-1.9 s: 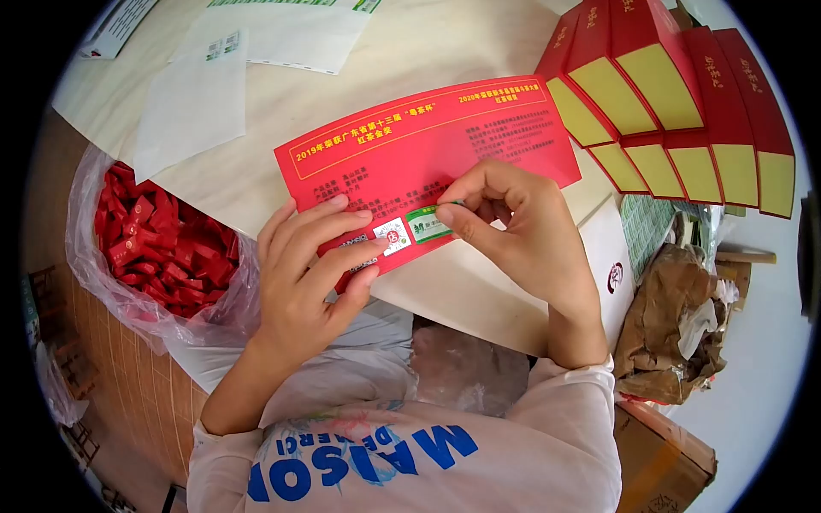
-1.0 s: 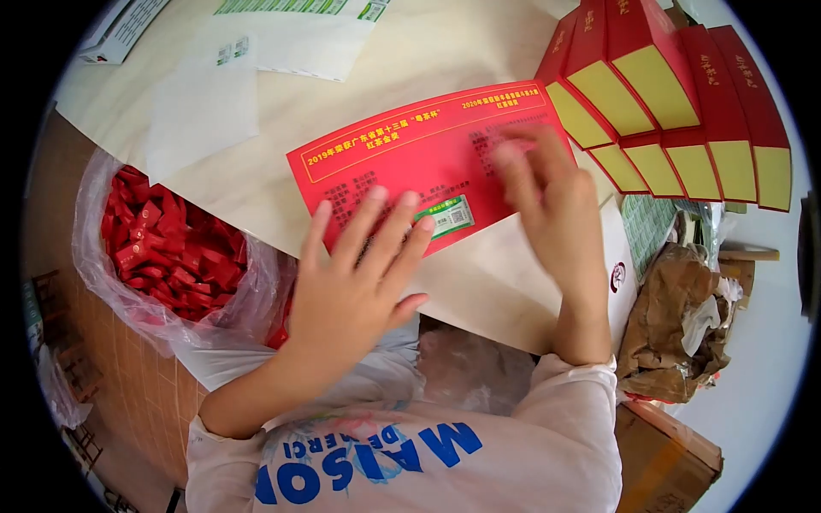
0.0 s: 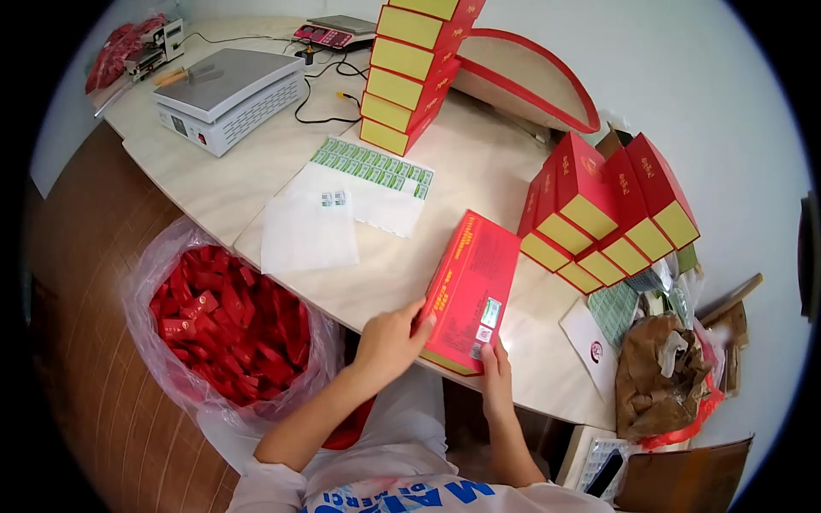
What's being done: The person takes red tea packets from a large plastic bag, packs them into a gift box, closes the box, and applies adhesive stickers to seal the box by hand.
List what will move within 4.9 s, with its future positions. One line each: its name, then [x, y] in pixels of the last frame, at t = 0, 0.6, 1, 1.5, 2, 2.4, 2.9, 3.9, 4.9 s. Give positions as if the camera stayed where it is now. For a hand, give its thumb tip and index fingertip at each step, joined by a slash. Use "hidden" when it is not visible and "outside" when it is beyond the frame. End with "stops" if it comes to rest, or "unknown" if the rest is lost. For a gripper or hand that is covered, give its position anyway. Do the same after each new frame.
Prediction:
red and yellow gift box: [467, 292] [489, 187] [454, 146] stops
green and white sticker: [490, 312] [518, 195] [473, 147] stops
red and yellow gift box: [585, 183] [585, 183] [585, 183] [580, 184] [572, 180] [533, 211] [440, 320] [443, 313] [470, 297]
left hand: [432, 317]/[425, 301] [420, 262]/[411, 234] [417, 284]/[410, 257] [417, 282]/[413, 258] [415, 284]/[412, 261] [409, 287]/[401, 262] [350, 312]/[371, 291] [363, 267]/[382, 270] [382, 279]/[381, 257]
right hand: [483, 345]/[483, 322] [527, 219]/[524, 204] [472, 155]/[479, 154] [589, 159]/[606, 160] [559, 158]/[601, 166] [505, 220]/[552, 184] [495, 331]/[510, 313] [519, 321]/[519, 311] [599, 294]/[591, 267]

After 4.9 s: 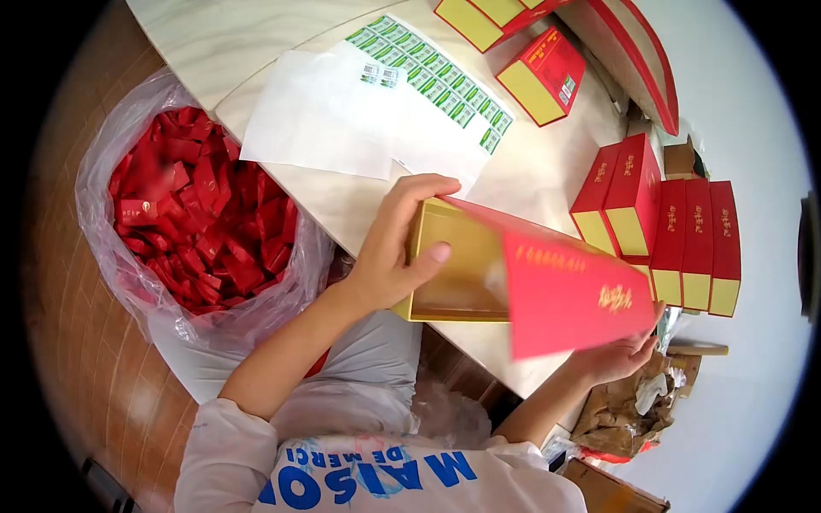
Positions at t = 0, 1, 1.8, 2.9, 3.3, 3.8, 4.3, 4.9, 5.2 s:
red and yellow gift box: [526, 272] [505, 229] stops
bunch of red tea packets: hidden hidden hidden hidden hidden [225, 273] [188, 295] [191, 322] [214, 335]
left hand: [450, 235]/[452, 194] [191, 155]/[198, 97] [201, 332]/[197, 296] [204, 435]/[197, 412] unknown
right hand: [652, 335]/[654, 298] [500, 347]/[494, 342] [305, 423]/[302, 413] [314, 474]/[314, 472] [280, 429]/[266, 422] [229, 240]/[241, 224] [208, 310]/[201, 297] [207, 336]/[189, 290] [217, 349]/[202, 289]

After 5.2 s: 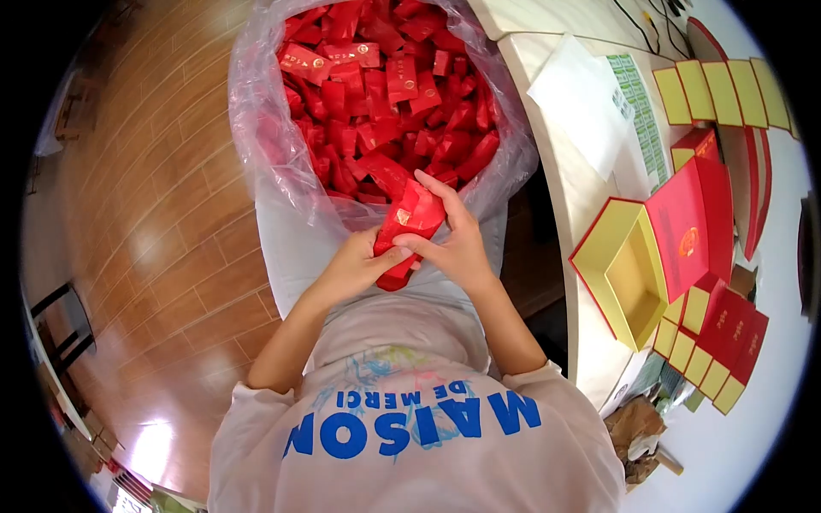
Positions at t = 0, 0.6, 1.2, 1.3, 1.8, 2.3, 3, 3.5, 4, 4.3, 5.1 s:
bunch of red tea packets: [408, 224] [399, 242] [361, 249] [351, 238] [342, 219] [342, 219] [353, 206] [366, 218] [368, 225] [360, 219] [335, 194]
left hand: [408, 252]/[411, 234] [396, 228]/[411, 234] [365, 244]/[357, 221] [348, 229]/[352, 215] [349, 202]/[334, 193] [349, 204]/[345, 194] [362, 201]/[339, 173] [382, 213]/[354, 181] [389, 230]/[356, 183] [375, 213]/[353, 189] [341, 179]/[342, 165]
right hand: [399, 239]/[419, 174] [432, 212]/[423, 185] [395, 179]/[403, 161] [388, 185]/[395, 162] [373, 202]/[375, 189] [418, 160]/[417, 154] [397, 214]/[384, 224] [375, 207]/[371, 171] [374, 200]/[377, 193] [403, 89]/[416, 84] [457, 187]/[449, 179]

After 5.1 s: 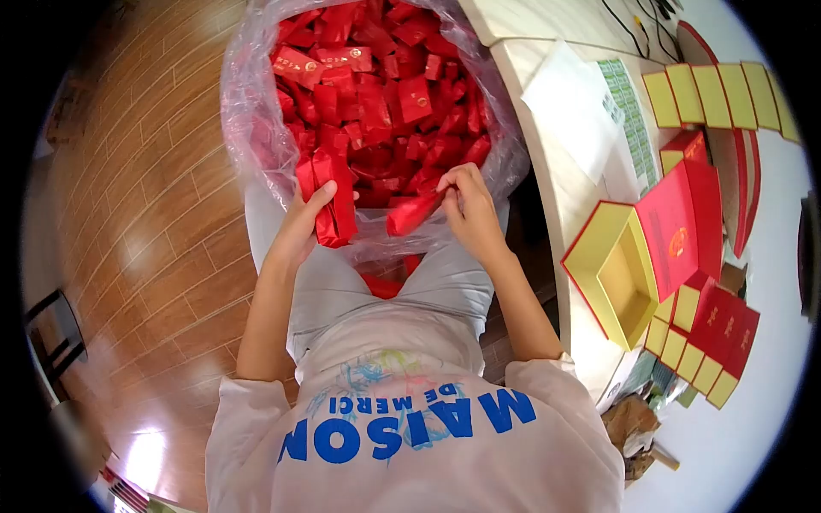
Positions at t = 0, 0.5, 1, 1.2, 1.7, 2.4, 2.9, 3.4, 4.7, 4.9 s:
bunch of red tea packets: [328, 199] [539, 259] [669, 280] [649, 285] [625, 288] [604, 270] [617, 261] [620, 268] stops
left hand: [335, 184]/[335, 170] [561, 267]/[552, 177] [672, 293]/[689, 236] [658, 281]/[668, 239] [649, 258]/[639, 244] [597, 293]/[604, 240] [593, 312]/[598, 242] [378, 225]/[385, 215] [352, 220]/[328, 175] [342, 225]/[322, 177]
right hand: [450, 192]/[443, 184] [573, 247]/[595, 229] [685, 288]/[690, 257] [674, 281]/[670, 250] [648, 269]/[639, 251] [638, 264]/[623, 265] [628, 242]/[634, 245] [362, 167]/[373, 156] [337, 194]/[334, 181] [333, 195]/[331, 187]

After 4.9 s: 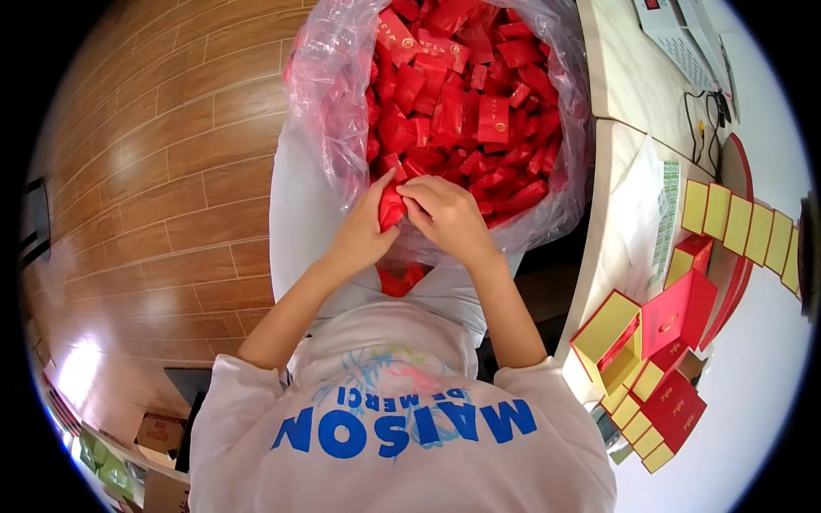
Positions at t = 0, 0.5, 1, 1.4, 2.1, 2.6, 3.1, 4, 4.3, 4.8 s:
bunch of red tea packets: [391, 208] [380, 203] [379, 181] [377, 233] [419, 233] [411, 230] [396, 211] [597, 320] [666, 393] [625, 368]
left hand: [395, 226]/[392, 169] [397, 213]/[373, 168] [402, 175]/[369, 161] [391, 211]/[369, 198] [436, 229]/[417, 175] [438, 235]/[416, 175] [426, 209]/[394, 165] [613, 337]/[633, 258] [665, 407]/[692, 360] [643, 366]/[646, 341]
right hand: [409, 199]/[410, 190] [406, 135]/[418, 133] [421, 197]/[430, 172] [401, 181]/[415, 161] [445, 192]/[446, 189] [437, 200]/[439, 195] [490, 116]/[517, 113] [625, 326]/[643, 302] [679, 396]/[688, 373] [647, 364]/[645, 346]

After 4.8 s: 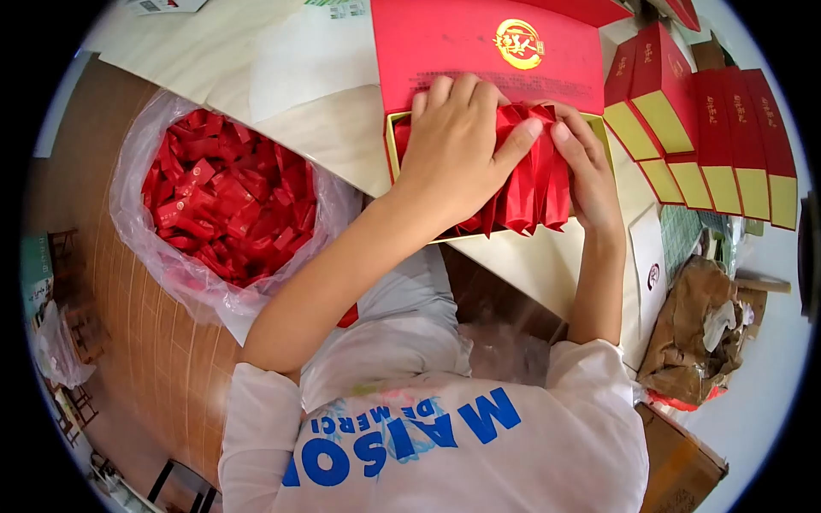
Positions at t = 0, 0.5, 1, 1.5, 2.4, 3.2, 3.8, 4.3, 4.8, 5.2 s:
bunch of red tea packets: [526, 169] [510, 175] [502, 186] [503, 166] [427, 170] stops
bunch of red tea packets: hidden hidden hidden hidden hidden [224, 229] [228, 287] [262, 290] [249, 309] [256, 292]
left hand: [535, 134]/[493, 107] [514, 121]/[494, 108] [491, 126]/[489, 103] [474, 247]/[466, 160] [267, 266]/[256, 252] [223, 272]/[216, 266] [203, 282]/[216, 261] [243, 282]/[246, 266] [238, 299]/[243, 290] [231, 287]/[255, 273]
right hand: [555, 121]/[535, 106] [533, 134]/[526, 113] [502, 146]/[513, 137] [535, 119]/[524, 141] [207, 230]/[204, 220] [225, 207]/[224, 202] [249, 235]/[249, 242] [252, 261]/[258, 252] [252, 252]/[250, 233] [251, 271]/[245, 262]

